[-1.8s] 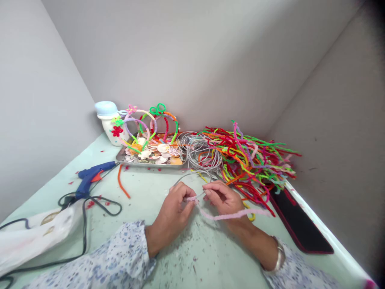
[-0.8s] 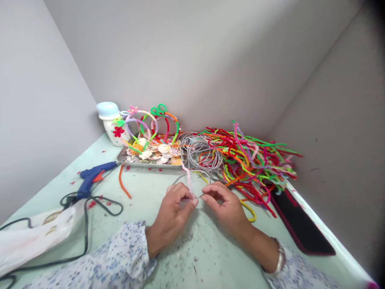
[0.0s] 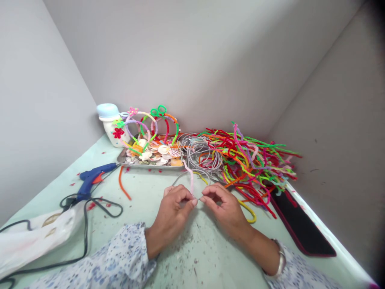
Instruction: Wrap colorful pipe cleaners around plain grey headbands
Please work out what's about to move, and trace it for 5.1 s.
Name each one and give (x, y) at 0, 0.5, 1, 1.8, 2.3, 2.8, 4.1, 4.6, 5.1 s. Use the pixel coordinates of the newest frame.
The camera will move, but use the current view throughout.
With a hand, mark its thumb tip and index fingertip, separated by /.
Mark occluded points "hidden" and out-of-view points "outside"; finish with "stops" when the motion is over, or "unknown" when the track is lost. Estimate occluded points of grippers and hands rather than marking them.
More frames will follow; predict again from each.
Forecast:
pale pink pipe cleaner: (191, 177) (191, 176) (192, 176) (198, 177) (198, 177) (200, 178) (198, 181) (195, 182) (196, 189)
left hand: (196, 200)/(194, 206) (194, 198)/(194, 204) (195, 198)/(193, 206) (194, 198)/(197, 200) (196, 199)/(199, 196) (197, 200)/(199, 196) (198, 200)/(197, 194) (198, 200)/(198, 200) (196, 200)/(197, 200)

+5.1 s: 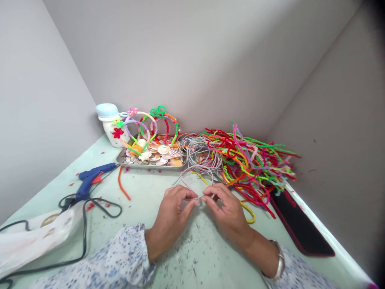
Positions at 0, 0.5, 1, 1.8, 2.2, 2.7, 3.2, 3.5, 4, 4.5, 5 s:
pale pink pipe cleaner: (196, 189) (198, 195) (200, 203) (198, 210) (198, 205) (201, 209) (202, 210) (215, 232) (204, 223) (205, 217) (198, 187)
left hand: (196, 200)/(197, 200) (196, 200)/(197, 205) (196, 197)/(200, 200) (196, 197)/(199, 210) (195, 202)/(196, 206) (196, 200)/(195, 202) (195, 200)/(196, 203) (194, 199)/(195, 204) (194, 197)/(194, 205) (194, 196)/(193, 206) (195, 197)/(190, 209)
right hand: (205, 196)/(204, 196) (205, 196)/(203, 195) (204, 200)/(201, 188) (209, 193)/(205, 189) (208, 195)/(204, 190) (208, 194)/(205, 191) (208, 195)/(204, 192) (207, 195)/(204, 192) (206, 196)/(203, 193) stops

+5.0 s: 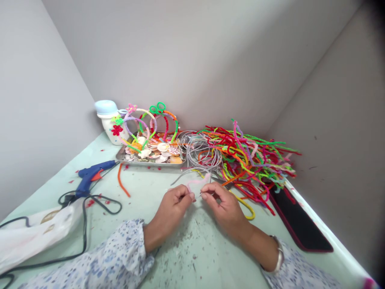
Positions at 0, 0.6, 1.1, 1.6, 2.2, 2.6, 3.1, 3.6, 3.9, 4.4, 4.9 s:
pale pink pipe cleaner: (197, 184) (208, 174) (202, 169) (198, 173) (200, 174) (203, 184) (203, 183) (204, 186) (202, 192) (198, 198) (202, 208)
left hand: (194, 194)/(189, 206) (193, 194)/(194, 194) (194, 195)/(196, 190) (194, 195)/(197, 195) (194, 195)/(197, 195) (195, 196)/(196, 201) (194, 194)/(197, 200) (195, 194)/(197, 201) (195, 195)/(198, 200) (191, 190)/(195, 195) (191, 191)/(193, 197)
right hand: (204, 194)/(202, 193) (206, 190)/(204, 186) (206, 189)/(204, 187) (206, 190)/(204, 188) (206, 190)/(205, 188) (206, 191)/(204, 189) (206, 191)/(204, 189) (206, 190)/(205, 188) (207, 190)/(205, 187) (205, 198)/(201, 182) (208, 188)/(206, 191)

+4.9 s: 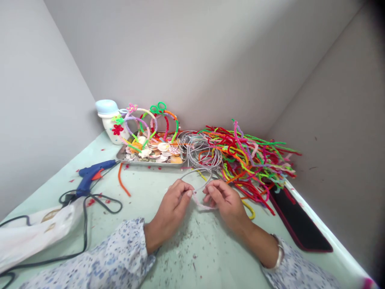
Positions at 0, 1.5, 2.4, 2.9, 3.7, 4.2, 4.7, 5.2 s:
pale pink pipe cleaner: (203, 207) (203, 217) (224, 199) (224, 197) (210, 177) stops
left hand: (191, 190)/(194, 196) (196, 199)/(197, 198) (196, 197)/(193, 202) (198, 197)/(196, 201) (197, 194)/(193, 203) (197, 195)/(190, 206) (197, 201)/(198, 195) (198, 198)/(198, 196)

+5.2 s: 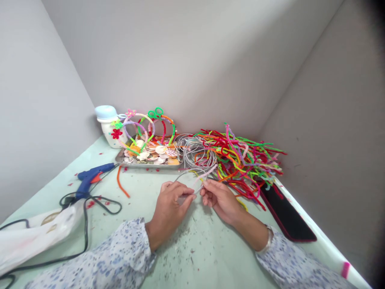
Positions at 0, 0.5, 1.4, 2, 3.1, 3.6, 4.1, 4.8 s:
pale pink pipe cleaner: (202, 177) (202, 174) (202, 175) (195, 181) (209, 191) (209, 191) (210, 200) (209, 201)
left hand: (194, 196)/(194, 193) (193, 195)/(194, 194) (191, 195)/(192, 199) (187, 187)/(188, 191) (187, 186)/(189, 194) (188, 186)/(190, 194) (190, 189)/(190, 200) (190, 197)/(193, 198)
right hand: (204, 182)/(204, 190) (203, 181)/(202, 189) (200, 183)/(197, 188) (198, 192)/(197, 193) (195, 197)/(195, 194) (199, 197)/(197, 192) (202, 188)/(199, 184) (201, 187)/(199, 186)

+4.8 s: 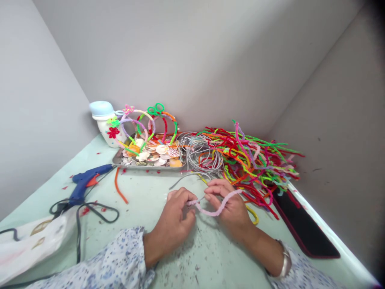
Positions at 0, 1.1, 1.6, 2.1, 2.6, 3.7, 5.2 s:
pale pink pipe cleaner: (217, 213) (198, 185) (201, 185) (197, 187) (196, 187) (198, 189) (202, 205)
left hand: (195, 206)/(198, 208) (197, 204)/(193, 211) (197, 204)/(195, 204) (194, 202)/(191, 212) (194, 199)/(191, 210) (193, 200)/(195, 200) (193, 201)/(196, 202)

